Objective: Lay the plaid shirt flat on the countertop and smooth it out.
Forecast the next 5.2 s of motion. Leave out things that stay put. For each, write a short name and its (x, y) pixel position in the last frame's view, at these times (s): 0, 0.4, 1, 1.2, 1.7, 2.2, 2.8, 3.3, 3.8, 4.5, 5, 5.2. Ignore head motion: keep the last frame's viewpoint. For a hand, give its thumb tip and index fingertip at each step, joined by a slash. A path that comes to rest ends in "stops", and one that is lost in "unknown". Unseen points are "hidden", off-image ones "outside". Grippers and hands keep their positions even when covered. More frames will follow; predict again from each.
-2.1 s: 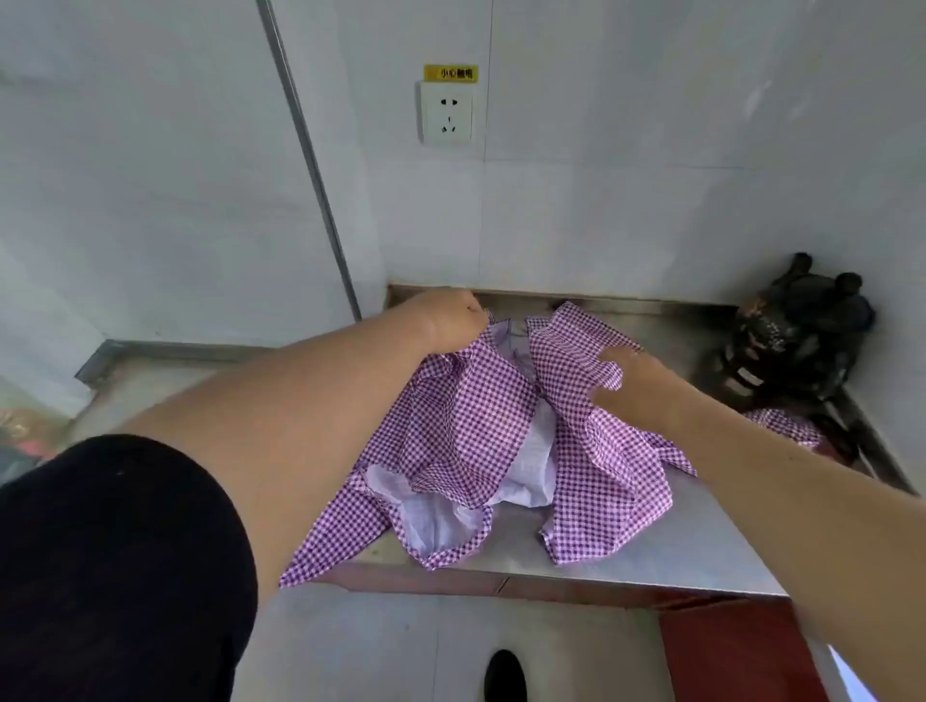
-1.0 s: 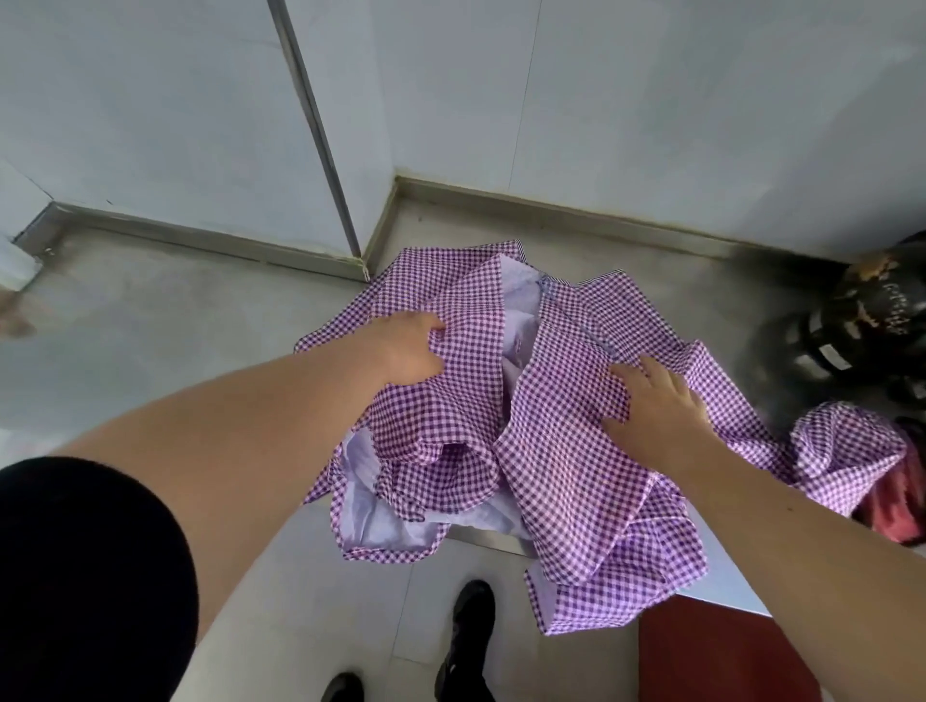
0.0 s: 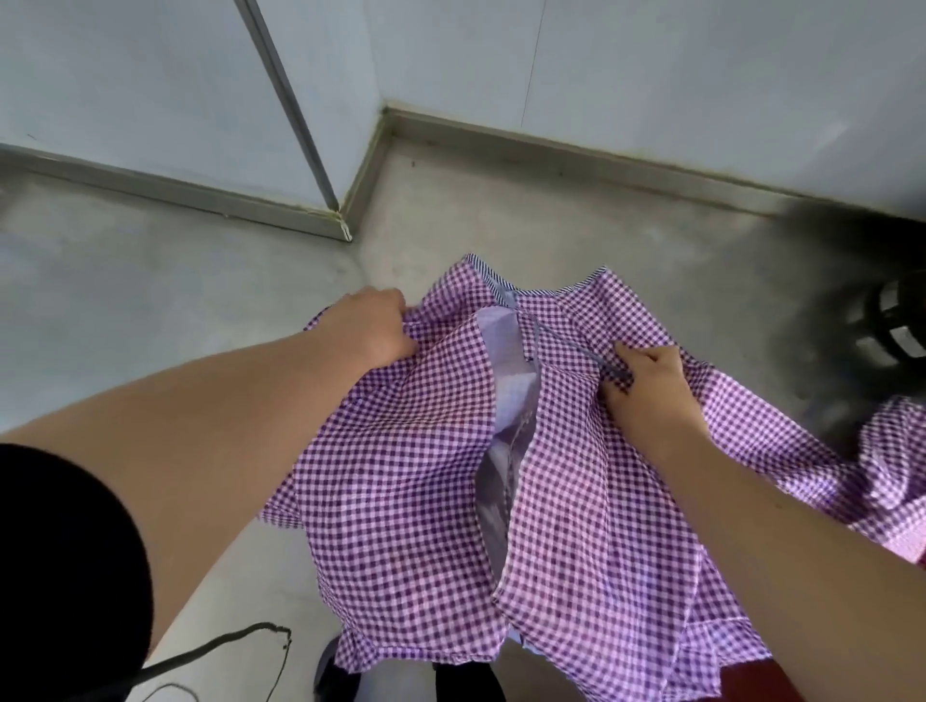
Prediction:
purple checkered shirt: (528, 463) (514, 505) (342, 643) outside outside outside outside outside outside outside outside outside
left hand: (423, 346)/(402, 318) (432, 354)/(413, 367) (269, 463)/(299, 421) (49, 572)/(153, 504) unknown
right hand: (603, 380)/(620, 346) (598, 391)/(586, 398) (483, 592)/(499, 624) outside outside outside outside unknown

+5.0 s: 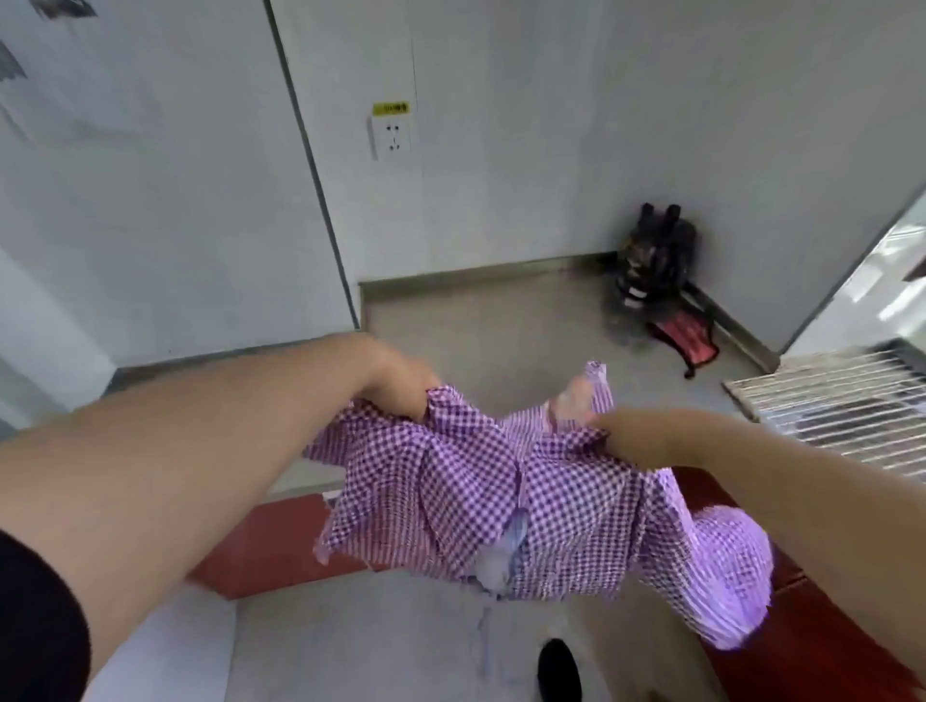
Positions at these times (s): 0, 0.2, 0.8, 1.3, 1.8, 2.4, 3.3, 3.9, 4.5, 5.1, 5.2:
purple checkered shirt: (528, 499) (522, 503) (499, 437) (506, 379) (481, 348) (493, 369) (489, 369) (458, 368) (459, 362) (459, 374) (459, 374)
left hand: (425, 426)/(439, 428) (433, 354)/(429, 362) (420, 318)/(419, 319) (422, 231)/(416, 252) (413, 241)/(412, 259) (435, 275)/(427, 278) (398, 389)/(363, 394) (263, 371)/(253, 362) (322, 397)/(310, 402) (372, 415)/(378, 390) (391, 403)/(397, 382)
right hand: (611, 444)/(599, 450) (620, 372)/(610, 378) (619, 312)/(638, 331) (587, 231)/(599, 248) (538, 214)/(538, 221) (502, 266)/(515, 256) (463, 400)/(454, 361) (468, 401)/(451, 360) (457, 403)/(450, 366) (504, 370)/(490, 368) (536, 359)/(520, 352)

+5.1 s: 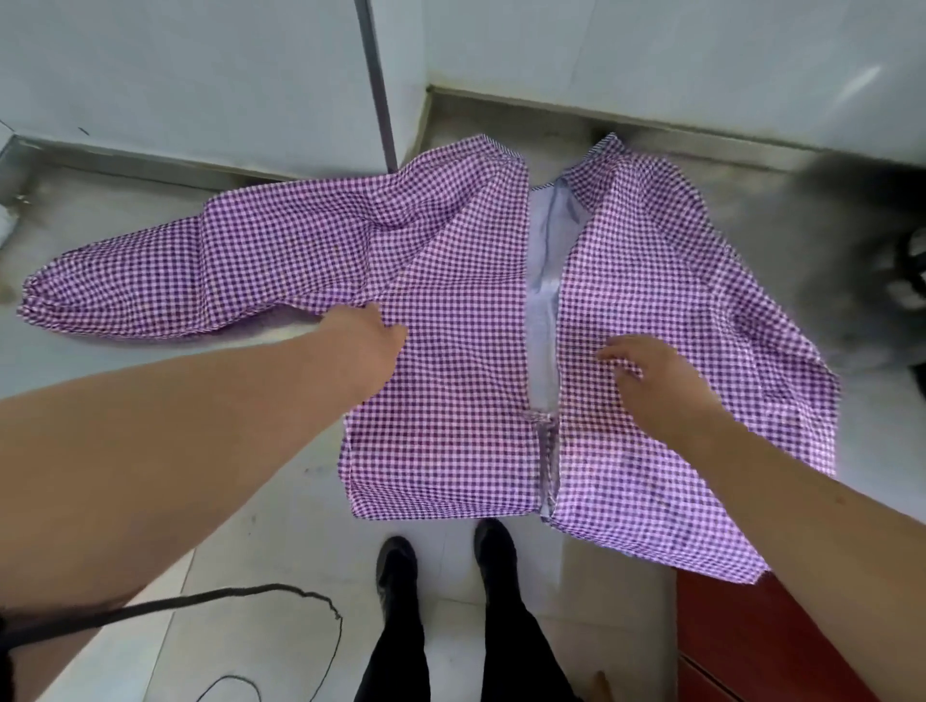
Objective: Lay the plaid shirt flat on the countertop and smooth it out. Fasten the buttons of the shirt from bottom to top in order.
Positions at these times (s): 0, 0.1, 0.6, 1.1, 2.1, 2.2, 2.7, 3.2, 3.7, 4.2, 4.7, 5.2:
purple checkered shirt: (535, 347) (535, 347) (550, 337) (558, 325) (550, 333) (550, 333) (549, 339) (555, 343) stops
left hand: (366, 379)/(393, 326) (402, 369)/(427, 324) (593, 399)/(615, 357) (609, 376)/(598, 351) (579, 369)/(594, 324) (560, 377)/(564, 342) (543, 434)/(536, 390) (560, 425)/(542, 429) (556, 435)/(548, 431) (557, 430)/(550, 426) (555, 422)/(540, 427) (562, 426)/(552, 427)
right hand: (618, 373)/(595, 357) (685, 376)/(661, 344) (792, 378)/(782, 392) (747, 353)/(737, 354) (614, 405)/(606, 345) (590, 425)/(585, 353) (547, 453)/(545, 425) (548, 458)/(545, 433) (556, 436)/(563, 422) (565, 417)/(576, 422) (555, 439)/(562, 430) (558, 439)/(553, 416)

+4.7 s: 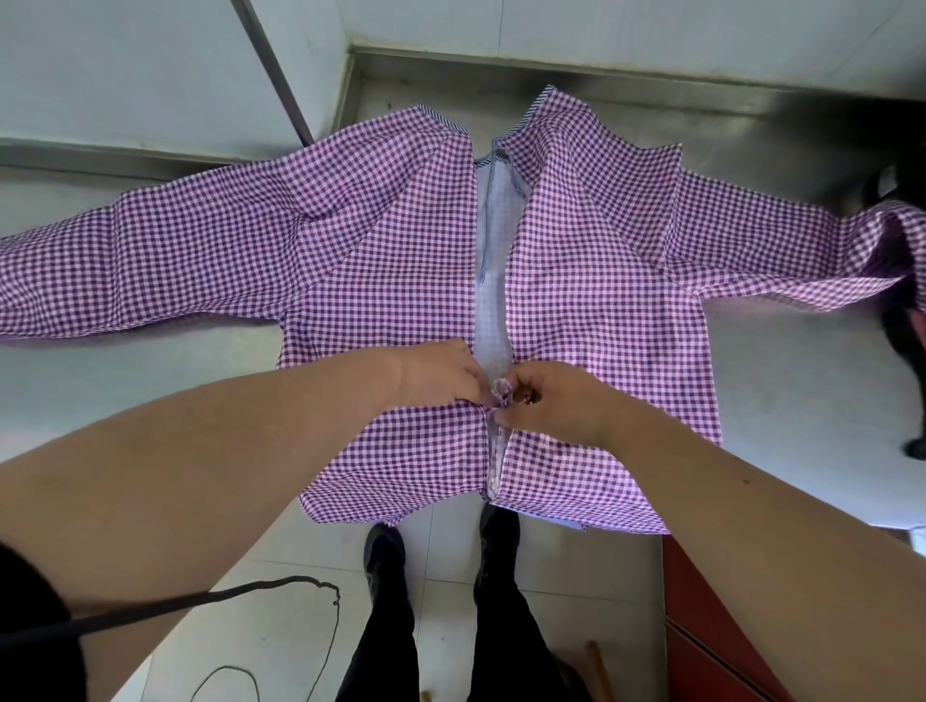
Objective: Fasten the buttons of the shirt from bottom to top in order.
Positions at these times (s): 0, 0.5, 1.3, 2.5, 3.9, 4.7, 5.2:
left hand: (492, 399)/(479, 405) (500, 402)/(491, 404) (508, 408)/(489, 395) (502, 394)/(501, 393) (489, 406)/(490, 400) stops
right hand: (492, 417)/(500, 407) (494, 417)/(491, 393) (506, 402)/(509, 399) (509, 406)/(515, 390) (484, 402)/(507, 404) (499, 407)/(508, 398) (504, 411)/(501, 408)

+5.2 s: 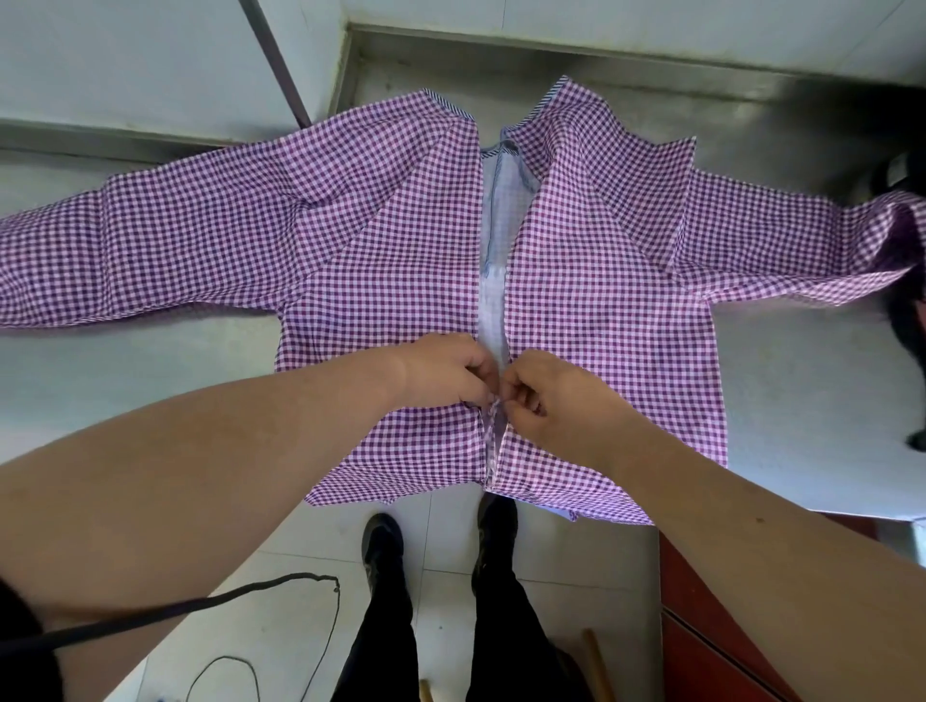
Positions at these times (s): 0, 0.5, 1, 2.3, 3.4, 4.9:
left hand: (493, 402)/(499, 396) (494, 406)/(494, 403) (497, 406)/(497, 403) (491, 393)/(489, 394) (504, 415)/(490, 402) (454, 411)/(454, 288)
right hand: (509, 403)/(505, 400) (500, 403)/(508, 400) (497, 413)/(513, 400) (529, 389)/(521, 410) (504, 430)/(506, 396) (507, 454)/(509, 442)

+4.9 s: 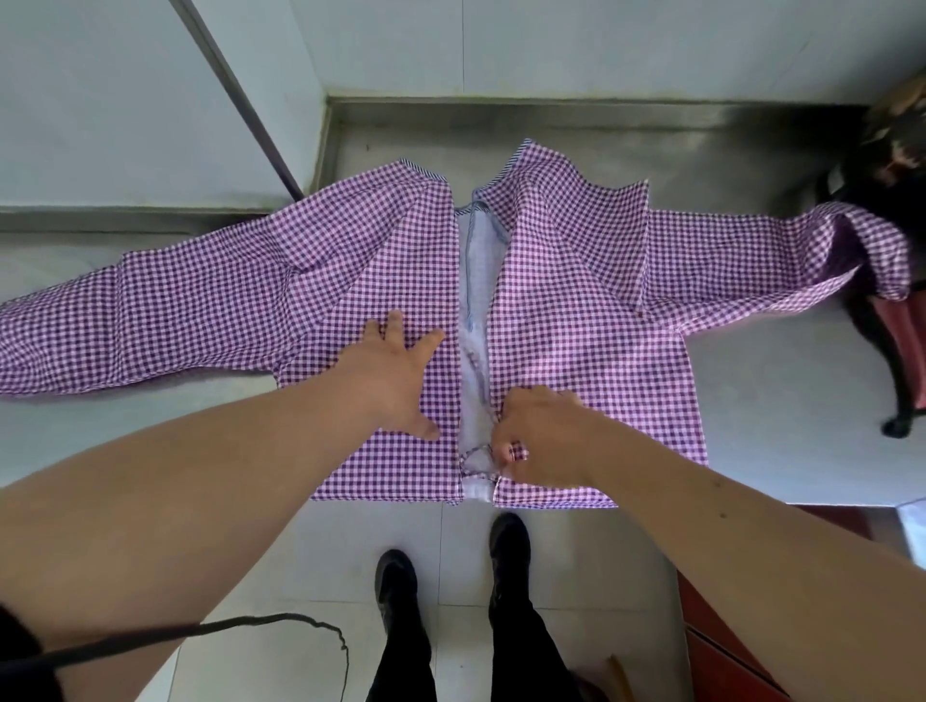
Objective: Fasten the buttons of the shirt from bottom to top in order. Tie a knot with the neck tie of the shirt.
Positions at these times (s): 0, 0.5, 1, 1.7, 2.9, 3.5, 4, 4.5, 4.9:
purple checkered shirt: (475, 347) (476, 343) (479, 343) (473, 346) (471, 325) (473, 318) (471, 305) (474, 283) (477, 287)
left hand: (444, 436)/(436, 321) (450, 394)/(433, 294) (475, 365)/(442, 295) (452, 268)/(442, 239) (398, 207)/(390, 214) (388, 237)/(375, 228) (435, 116)/(457, 128) (484, 69)/(506, 68) (485, 111)/(470, 150)
right hand: (496, 472)/(498, 461) (540, 395)/(553, 304) (539, 401)/(551, 288) (515, 308)/(527, 290) (534, 192)/(528, 200) (541, 161)/(522, 168) (553, 121)/(544, 128) (493, 130)/(467, 127) (492, 129)/(480, 99)

